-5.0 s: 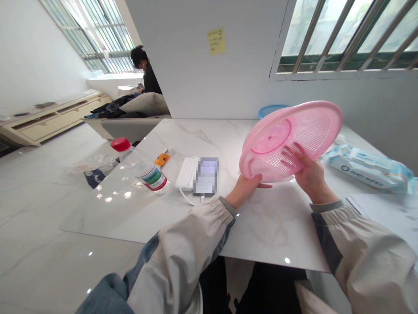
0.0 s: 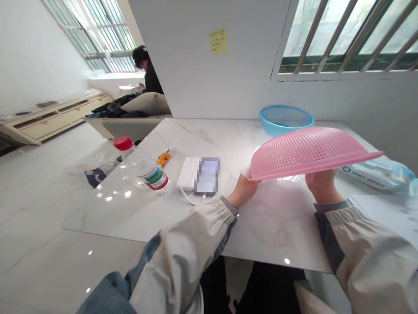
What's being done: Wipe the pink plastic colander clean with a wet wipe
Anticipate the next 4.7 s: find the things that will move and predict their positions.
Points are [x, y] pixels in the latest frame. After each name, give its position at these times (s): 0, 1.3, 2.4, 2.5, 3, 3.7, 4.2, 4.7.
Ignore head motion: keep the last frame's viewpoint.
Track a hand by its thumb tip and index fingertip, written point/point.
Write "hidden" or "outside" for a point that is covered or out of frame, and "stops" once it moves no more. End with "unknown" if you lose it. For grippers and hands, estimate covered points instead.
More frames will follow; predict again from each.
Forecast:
pink plastic colander: [310, 154] [297, 142] [303, 149] [302, 148] [295, 144] [292, 143] [297, 149] [295, 149]
white wet wipe: [246, 173] [255, 167] [244, 170] [244, 170] [252, 167] [243, 170] stops
left hand: [271, 171]/[270, 165] [269, 170]/[265, 157] [268, 171]/[264, 165] [268, 171]/[264, 166] [268, 174]/[261, 157] [261, 168]/[257, 160] [263, 168]/[262, 167] [259, 172]/[258, 172]
right hand: [316, 147]/[323, 148] [286, 154]/[279, 151] [308, 148]/[313, 145] [308, 147]/[310, 144] [301, 146]/[291, 148] [306, 148]/[308, 150] [322, 144]/[319, 145] [319, 143]/[315, 147]

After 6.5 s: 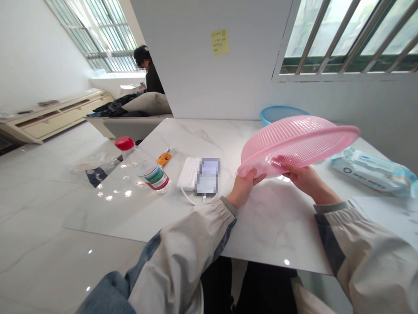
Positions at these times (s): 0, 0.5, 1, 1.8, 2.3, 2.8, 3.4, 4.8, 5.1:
pink plastic colander: [297, 145] [294, 144] [288, 147] [291, 150] [291, 150] [295, 152] [296, 143] [297, 153] [301, 153]
left hand: [259, 169]/[257, 160] [259, 167]/[255, 159] [254, 165]/[256, 159] [255, 168]/[258, 167] [257, 168]/[259, 167] [258, 169]/[262, 165] [260, 165]/[262, 161] [257, 168]/[263, 166] [262, 168]/[266, 168]
right hand: [279, 162]/[277, 157] [276, 163]/[275, 157] [304, 147]/[306, 148] [304, 146]/[302, 154] [303, 147]/[302, 154] [302, 149]/[307, 153] [293, 149]/[292, 155] [311, 146]/[314, 149] [311, 146]/[313, 151]

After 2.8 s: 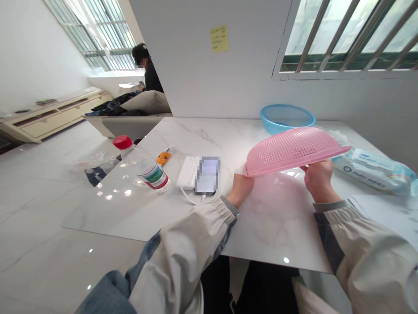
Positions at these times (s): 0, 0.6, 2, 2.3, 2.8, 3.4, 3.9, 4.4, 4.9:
pink plastic colander: [295, 151] [296, 142] [297, 152] [300, 151] [297, 144] [297, 142] [295, 150] [297, 148] [301, 143]
right hand: [302, 148]/[307, 151] [293, 147]/[291, 154] [311, 144]/[314, 147] [311, 144]/[313, 150] [294, 150]/[293, 150] [284, 155]/[279, 153] [309, 145]/[313, 146] [306, 146]/[308, 150] [285, 155]/[281, 153]

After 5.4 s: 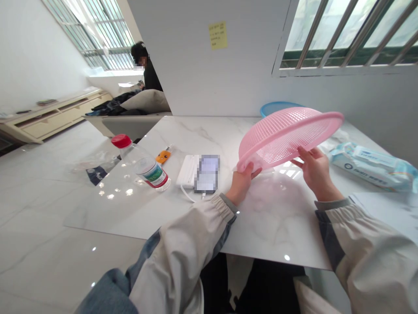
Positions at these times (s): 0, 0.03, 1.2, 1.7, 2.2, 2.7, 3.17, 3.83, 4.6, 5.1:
pink plastic colander: [287, 138] [287, 139] [295, 145] [297, 138] [289, 136] [295, 145] [294, 146] [296, 140] [296, 148] [295, 150]
white wet wipe: [244, 167] [244, 167] [240, 169] [246, 170] [251, 162] [240, 168] [240, 169] [244, 169] [240, 170] [240, 170]
left hand: [256, 160]/[254, 158] [256, 160]/[254, 159] [261, 164]/[262, 161] [262, 161]/[260, 156] [259, 161]/[255, 153] [259, 162]/[262, 160] [260, 162]/[262, 160] [261, 160]/[260, 157] [261, 165]/[262, 162] [260, 166]/[262, 161]
right hand: [296, 147]/[298, 147] [299, 146]/[301, 146] [305, 144]/[306, 149] [286, 152]/[283, 151] [279, 155]/[277, 154] [308, 144]/[311, 147] [306, 145]/[310, 149] [299, 144]/[288, 149] [308, 143]/[311, 146] [304, 146]/[309, 147]

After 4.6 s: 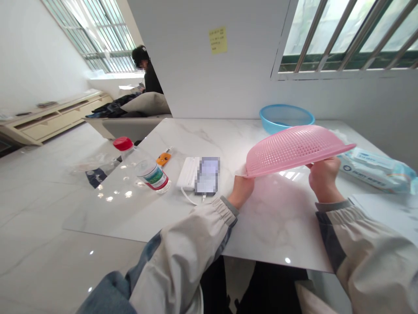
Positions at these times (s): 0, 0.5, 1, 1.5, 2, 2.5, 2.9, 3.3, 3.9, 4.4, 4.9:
pink plastic colander: [297, 150] [295, 152] [301, 148] [312, 153] [305, 145] [307, 149] [314, 151] [302, 143] [299, 152] [302, 150] [300, 140]
white wet wipe: [241, 172] [241, 172] [242, 173] [243, 175] [243, 173] [245, 174] [244, 175] [249, 173] [242, 173] [242, 173] [257, 168]
left hand: [262, 167]/[262, 164] [261, 167]/[263, 163] [267, 168]/[267, 165] [271, 174]/[268, 170] [267, 164]/[267, 157] [270, 169]/[270, 166] [272, 172]/[269, 164] [267, 166]/[264, 160] [265, 168]/[264, 167] [266, 167]/[266, 163] [268, 166]/[265, 154]
right hand: [308, 145]/[311, 148] [304, 148]/[309, 149] [296, 149]/[298, 149] [287, 156]/[288, 154] [286, 154]/[288, 152] [302, 146]/[306, 148] [294, 151]/[291, 152] [289, 152]/[288, 150] [310, 146]/[314, 146] [299, 149]/[299, 150] [281, 156]/[273, 153]

